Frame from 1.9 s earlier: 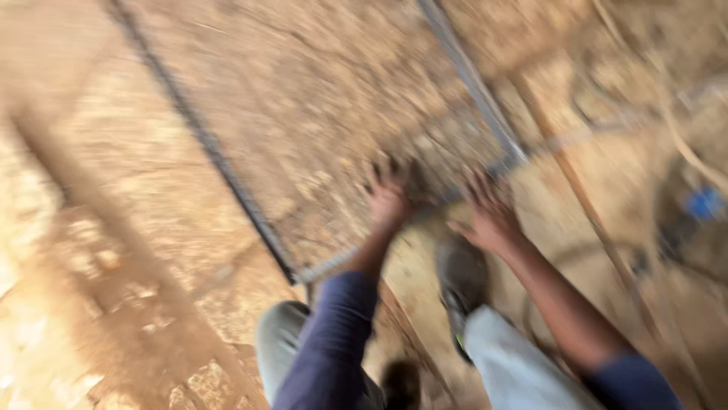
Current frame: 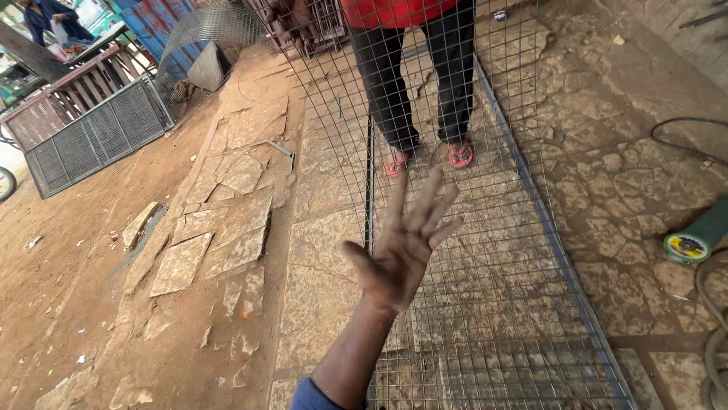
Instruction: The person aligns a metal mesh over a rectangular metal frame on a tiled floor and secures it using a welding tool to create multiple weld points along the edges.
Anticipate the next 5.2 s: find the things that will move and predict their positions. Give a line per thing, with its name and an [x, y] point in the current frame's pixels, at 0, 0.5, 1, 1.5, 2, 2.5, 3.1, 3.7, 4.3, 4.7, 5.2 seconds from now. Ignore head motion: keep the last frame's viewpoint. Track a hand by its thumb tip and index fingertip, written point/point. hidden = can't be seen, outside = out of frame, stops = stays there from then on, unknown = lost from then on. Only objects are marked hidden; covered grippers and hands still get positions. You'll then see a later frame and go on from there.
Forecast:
wire mesh sheet: hidden [466, 232] [464, 294] [458, 306] [456, 291] [461, 290] [458, 298] [469, 320] [492, 343] [469, 310] [460, 259]
left hand: [350, 240]/[409, 172] outside/[461, 358] [440, 406]/[434, 363] [447, 408]/[440, 365] [449, 407]/[442, 363] [453, 408]/[442, 364] [452, 406]/[443, 363] [445, 407]/[437, 366] [412, 371]/[397, 335] [438, 389]/[416, 340] outside/[474, 357]

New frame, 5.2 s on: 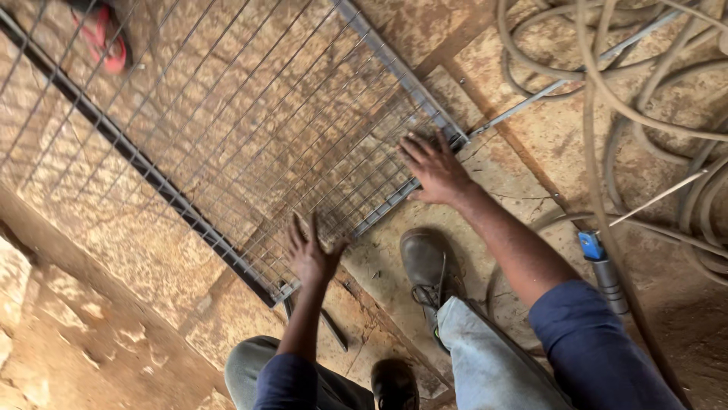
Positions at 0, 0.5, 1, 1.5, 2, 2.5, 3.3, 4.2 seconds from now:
wire mesh sheet: [239, 125] [265, 116] [257, 138] [265, 141] [259, 172] [314, 209] [281, 171] [278, 148]
blue and black welding electrode holder: [603, 271] [603, 271] [603, 271] [603, 271] [583, 254] [582, 335] [527, 298] [526, 287]
left hand: [351, 240]/[312, 211] [376, 233]/[348, 191] [407, 201]/[400, 161] [407, 201]/[406, 165] [400, 195]/[400, 169] [409, 200]/[413, 191] [412, 199]/[409, 166] [408, 196]/[404, 160]
right hand: [411, 203]/[400, 147] [409, 201]/[400, 147] [410, 195]/[396, 143] [433, 210]/[439, 165] [563, 265]/[599, 247] [516, 240]/[542, 218] [539, 303]/[517, 277] [542, 289]/[515, 268]

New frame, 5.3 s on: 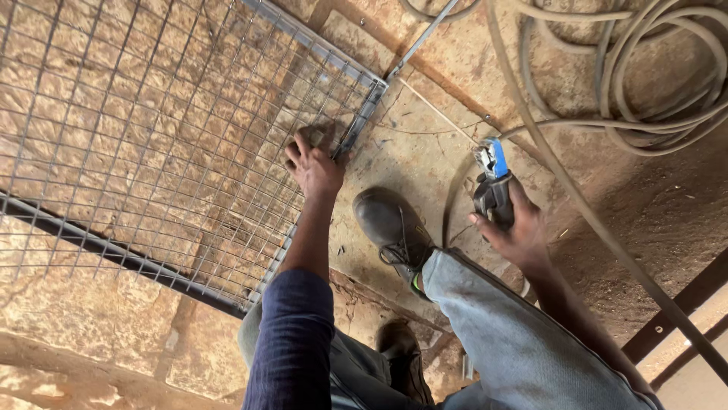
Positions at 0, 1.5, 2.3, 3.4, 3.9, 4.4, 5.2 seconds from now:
wire mesh sheet: [165, 137] [187, 100] [187, 100] [201, 124] [206, 146] [193, 138] [192, 141]
blue and black welding electrode holder: [495, 186] [547, 192] [552, 189] [532, 191] [548, 181] [537, 213] [520, 263]
long thin metal strip: [423, 38] outside outside [462, 36] stops
left hand: [351, 161]/[332, 128] [451, 23]/outside [447, 19]/outside [376, 139]/[354, 103] [377, 136]/[360, 117] [371, 134]/[340, 100] [377, 131]/[352, 97]
right hand: [474, 213]/[491, 181] [533, 215]/[522, 204] [538, 215]/[525, 201] [513, 218]/[515, 199] [528, 211]/[532, 181] outside [530, 258]/[511, 241]

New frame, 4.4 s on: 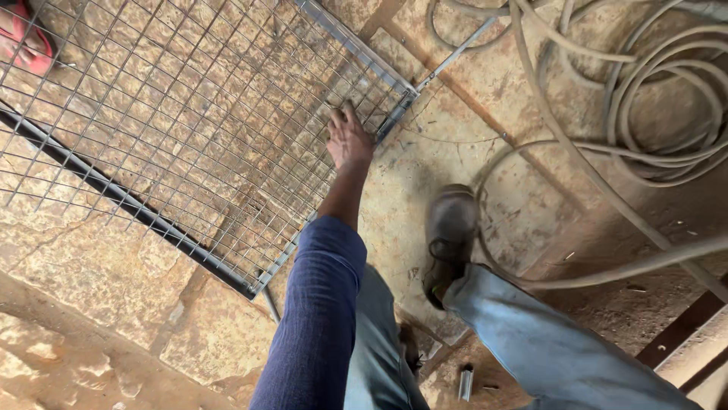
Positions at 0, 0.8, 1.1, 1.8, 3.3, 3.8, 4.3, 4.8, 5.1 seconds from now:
blue and black welding electrode holder: [514, 230] [492, 273] [478, 242] [476, 229] [478, 202] [488, 194] [457, 203] stops
right hand: [697, 191]/[702, 136] [504, 271]/[489, 254] [484, 233]/[474, 227] [460, 236]/[469, 221] [452, 214]/[468, 192] [481, 205]/[486, 183] [448, 222]/[473, 190] stops

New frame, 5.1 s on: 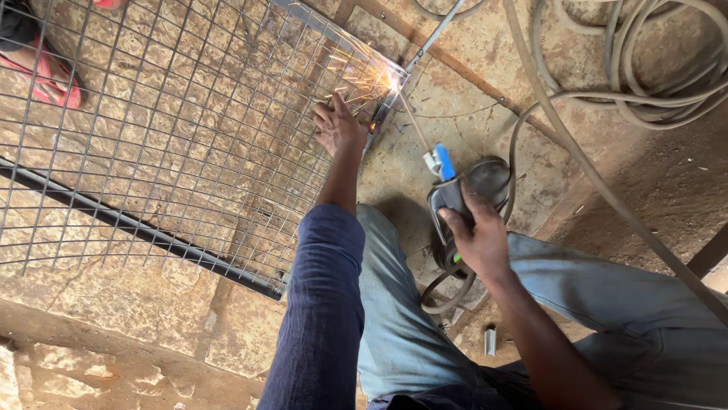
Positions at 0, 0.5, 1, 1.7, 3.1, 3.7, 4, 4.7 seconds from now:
blue and black welding electrode holder: [449, 194] [437, 204] [446, 193] [443, 206] [445, 201] [452, 200] stops

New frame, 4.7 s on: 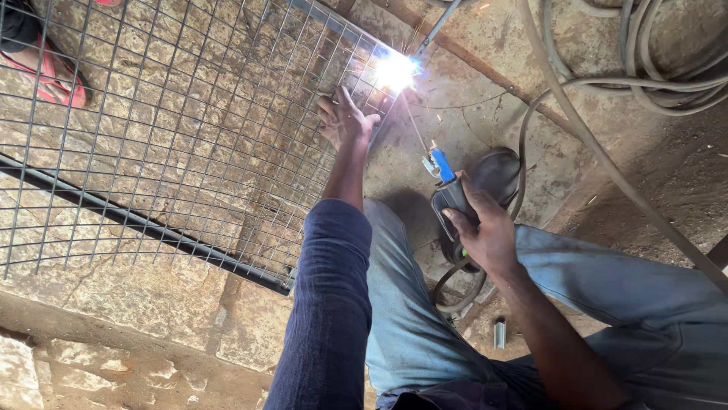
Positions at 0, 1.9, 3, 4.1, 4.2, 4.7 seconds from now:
wire mesh sheet: [193, 137] [289, 176] [275, 184] [278, 175] stops
blue and black welding electrode holder: [452, 194] [516, 133] [491, 181] [479, 190] stops
left hand: [379, 120]/[340, 90] [350, 225]/[309, 203] [357, 189]/[317, 154] [345, 181]/[325, 148] [345, 179]/[325, 148] [342, 179]/[328, 154]
right hand: [447, 212]/[464, 173] [488, 167]/[486, 92] [505, 223]/[492, 168] [497, 225]/[476, 177] stops

